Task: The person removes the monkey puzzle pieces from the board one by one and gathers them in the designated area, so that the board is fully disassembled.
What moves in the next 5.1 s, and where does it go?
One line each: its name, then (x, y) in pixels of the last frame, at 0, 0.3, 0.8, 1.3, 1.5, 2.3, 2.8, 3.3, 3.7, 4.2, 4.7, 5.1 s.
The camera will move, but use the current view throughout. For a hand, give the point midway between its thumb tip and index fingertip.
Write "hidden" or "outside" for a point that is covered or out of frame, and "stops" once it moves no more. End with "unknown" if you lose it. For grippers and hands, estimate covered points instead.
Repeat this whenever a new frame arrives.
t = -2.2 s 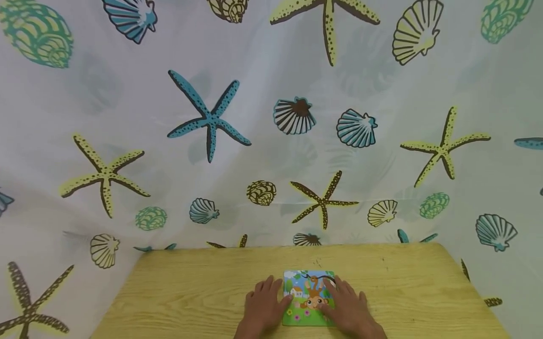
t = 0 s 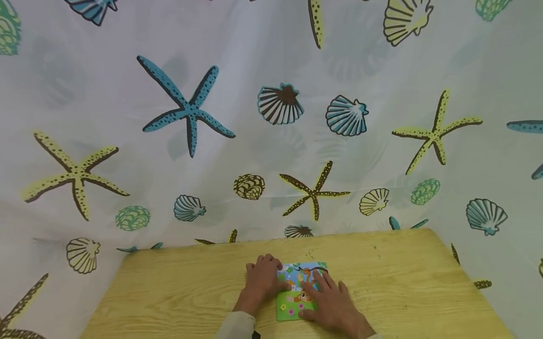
puzzle piece with leaves and sky: (286, 270) (286, 270) (286, 269) (286, 269) (286, 269) (243, 272) (227, 275) stops
left hand: (271, 267) (271, 266) (272, 266) (272, 263) (271, 259) (230, 256) (214, 259) (218, 252) (254, 252) (277, 262) (281, 266) (282, 265)

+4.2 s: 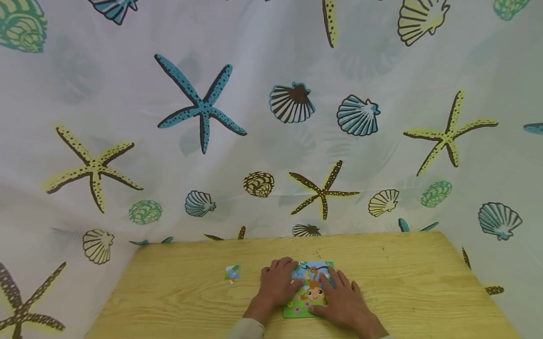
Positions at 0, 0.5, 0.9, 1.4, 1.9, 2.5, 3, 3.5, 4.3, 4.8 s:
puzzle piece with monkey tail: (309, 269) (309, 269) (309, 269) (306, 267) (269, 263) (260, 268) (259, 268) stops
left hand: (284, 260) (288, 264) (289, 263) (285, 255) (253, 251) (242, 255) (247, 258) (266, 256) (303, 264) (304, 266)

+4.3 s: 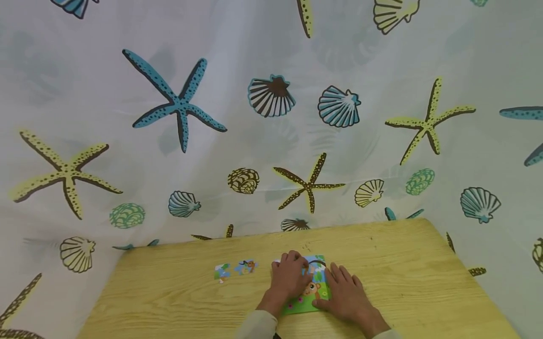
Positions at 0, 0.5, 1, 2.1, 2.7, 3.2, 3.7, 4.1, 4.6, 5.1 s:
puzzle piece with dark branch: (317, 263) (317, 263) (317, 263) (317, 262) (266, 259) stops
left hand: (292, 259) (294, 261) (293, 261) (294, 253) (250, 245) (250, 248) (268, 266) (271, 273) (271, 273) (268, 268)
right hand: (301, 273) (301, 270) (300, 270) (300, 274) (299, 275) (299, 276) (299, 276) (292, 276) (284, 280) (284, 281)

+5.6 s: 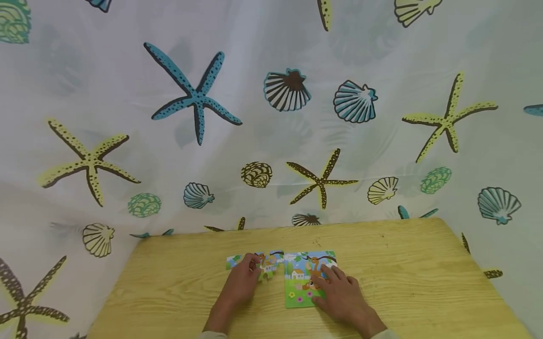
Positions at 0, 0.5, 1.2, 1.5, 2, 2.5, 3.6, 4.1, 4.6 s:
puzzle piece with house: (267, 269) (238, 279) (234, 279) stops
puzzle piece with monkey face: (310, 278) (310, 278) (310, 278) (310, 278) (310, 278) (310, 278) (314, 274) (313, 275) (276, 276)
left hand: (248, 254) (221, 262) (221, 261) (244, 259) (285, 260) (296, 262) (296, 261) (291, 252) (260, 256)

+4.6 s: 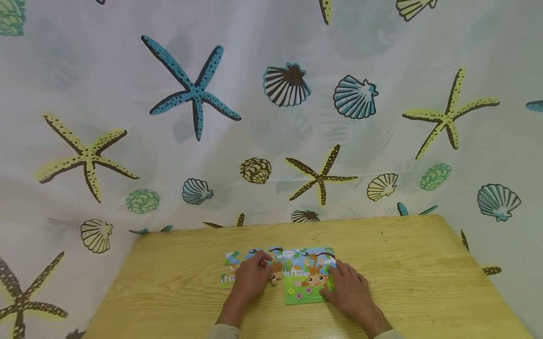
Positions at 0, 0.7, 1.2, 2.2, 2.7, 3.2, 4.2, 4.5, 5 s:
puzzle piece with monkey face: (275, 272) (254, 275) stops
puzzle piece with monkey ear: hidden hidden hidden (330, 278) (330, 278) (323, 274) (275, 271) (275, 271) hidden
left hand: (260, 252) (241, 258) (257, 256) (308, 261) (307, 261) (301, 253) (258, 255) (259, 255) (281, 275)

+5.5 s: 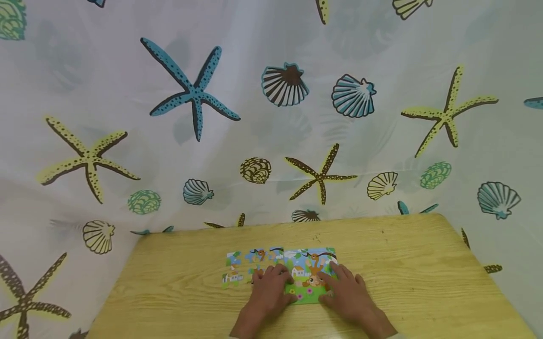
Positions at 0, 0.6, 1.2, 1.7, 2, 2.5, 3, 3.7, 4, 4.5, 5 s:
green puzzle piece with flowers: (294, 293) (294, 293) (294, 293) (296, 291) (296, 289) (257, 293) (230, 303) (227, 304) stops
left hand: (280, 278) (280, 277) (284, 274) (285, 274) (281, 269) (245, 270) (220, 281) (249, 270) (277, 273) (296, 275) (294, 278)
right hand: (300, 272) (297, 276) (300, 270) (300, 271) (299, 271) (299, 271) (299, 271) (301, 268) (307, 265) stops

